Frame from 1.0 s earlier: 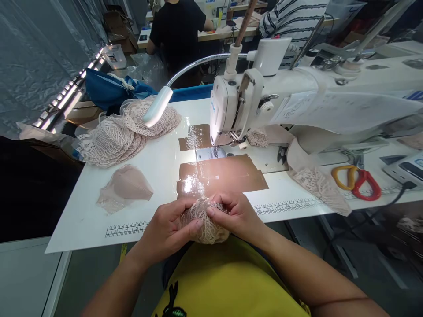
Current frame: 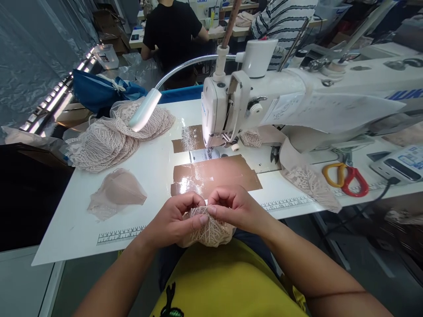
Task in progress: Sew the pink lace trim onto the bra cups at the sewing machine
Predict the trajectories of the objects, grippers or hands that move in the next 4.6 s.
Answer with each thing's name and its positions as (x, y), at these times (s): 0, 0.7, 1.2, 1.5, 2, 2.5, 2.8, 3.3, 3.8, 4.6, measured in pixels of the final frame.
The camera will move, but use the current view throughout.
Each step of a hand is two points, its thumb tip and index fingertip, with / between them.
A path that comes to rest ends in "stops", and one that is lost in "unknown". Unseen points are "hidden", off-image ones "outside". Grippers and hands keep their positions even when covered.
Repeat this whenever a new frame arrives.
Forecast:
pink lace bra cup: (208, 227) (166, 164) (190, 166) (194, 172) (194, 168) (192, 164) (192, 161) (173, 167) (157, 173) (121, 185)
pink lace bra cup: (117, 193) (117, 193) (117, 193) (117, 193) (117, 193) (117, 193) (117, 193) (117, 193) (117, 217) (324, 181)
left hand: (205, 220)/(203, 214) (163, 156)/(161, 164) (220, 179)/(212, 183) (217, 170)/(213, 178) (209, 164)/(213, 160) (207, 162)/(213, 158) (205, 161)/(209, 154) (177, 163)/(176, 150) (100, 200)/(108, 209) (161, 213)/(155, 183)
right hand: (208, 210)/(213, 214) (237, 172)/(233, 175) unknown

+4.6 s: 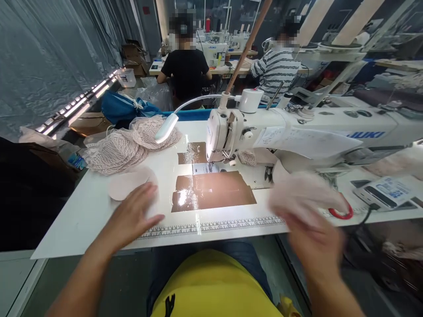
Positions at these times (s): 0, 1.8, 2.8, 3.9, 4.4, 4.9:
pink lace bra cup: (303, 195) (199, 224) (208, 233) (193, 176) (195, 182) (194, 176)
right hand: (258, 226)/(255, 227) (216, 208)/(220, 213) (213, 209)/(217, 215) (224, 183)/(218, 188) (222, 183)/(213, 182) (224, 182)/(212, 178)

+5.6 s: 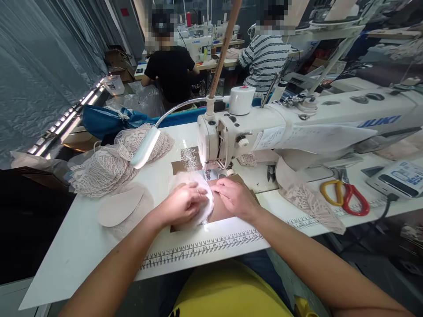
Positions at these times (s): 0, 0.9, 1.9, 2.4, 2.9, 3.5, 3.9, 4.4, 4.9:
pink lace bra cup: (193, 198) (195, 213) (197, 216) (205, 219) (202, 212) (193, 202) (189, 203) stops
left hand: (198, 200)/(209, 196) (185, 175)/(177, 173) (179, 177)/(173, 176) (211, 199)/(214, 192) (211, 200)/(210, 182) (202, 200)/(208, 192) (201, 198)/(201, 202) (201, 204)/(210, 203) (204, 206)/(212, 205)
right hand: (221, 190)/(210, 190) (221, 195)/(211, 199) (221, 195)/(211, 198) (225, 190)/(215, 190) (222, 188)/(214, 188) (227, 188)/(216, 191) (227, 190)/(216, 194) (230, 211)/(215, 209) (230, 211)/(217, 209)

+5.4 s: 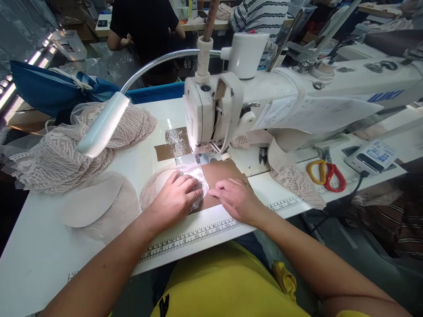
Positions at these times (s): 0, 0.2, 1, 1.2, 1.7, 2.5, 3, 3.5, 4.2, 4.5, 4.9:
pink lace bra cup: (174, 190) (173, 190) (173, 189) (173, 188) (173, 187) (168, 169) (166, 163) (166, 163) (186, 194) (185, 195) (181, 183)
left hand: (195, 195)/(203, 192) (197, 195)/(205, 192) (189, 193)/(202, 182) (188, 194)/(202, 182) (188, 191)/(202, 179) (184, 174)/(198, 165) (189, 170)/(198, 164) (181, 167)/(191, 159) (196, 181)/(199, 174) (197, 181)/(200, 172) (192, 175)/(195, 167)
right hand: (222, 195)/(209, 194) (221, 191)/(208, 190) (219, 191)/(210, 191) (218, 190)/(209, 191) (215, 189)/(209, 190) (212, 176)/(204, 176) (211, 172)/(200, 168) (209, 170)/(200, 169) (213, 169)/(204, 169) (209, 174)/(202, 175) (208, 177)/(202, 178)

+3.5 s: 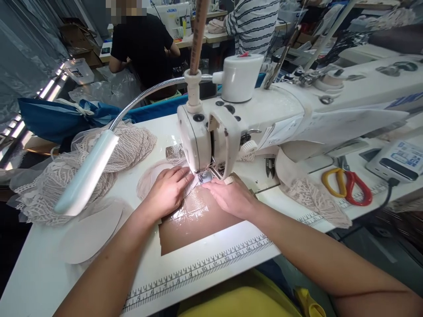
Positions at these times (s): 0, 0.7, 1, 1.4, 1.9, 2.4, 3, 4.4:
pink lace bra cup: (167, 185) (189, 219) (189, 219) (184, 207) (181, 205) (181, 199) (180, 191) (174, 187)
left hand: (183, 187)/(192, 177) (199, 204)/(202, 194) (200, 203)/(203, 192) (194, 197)/(197, 186) (198, 204)/(203, 192) (196, 198)/(204, 187) (195, 194)/(203, 186) (200, 199)/(204, 189)
right hand: (213, 189)/(203, 189) (216, 189)/(207, 188) (212, 194)/(205, 194) (211, 198)/(205, 199) (210, 197)/(204, 196) (213, 192)/(205, 191) (212, 191)/(205, 191) (213, 191)/(203, 187)

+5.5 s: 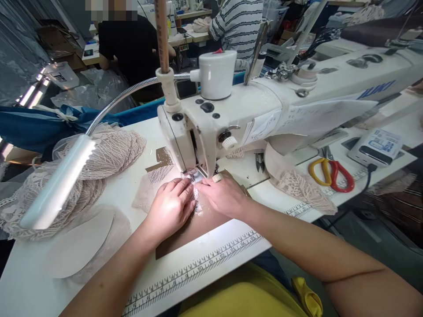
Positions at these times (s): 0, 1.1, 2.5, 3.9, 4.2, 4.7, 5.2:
pink lace bra cup: (87, 245) (87, 245) (87, 245) (193, 225) (194, 224) (188, 220) (181, 216)
pink lace bra cup: (165, 191) (161, 191) (149, 184) (141, 183) stops
left hand: (194, 200)/(195, 188) (189, 202)/(191, 198) (153, 197)/(147, 181) (181, 191)/(185, 184) (194, 206)/(194, 193) (191, 201)/(193, 182) (191, 204)/(195, 193)

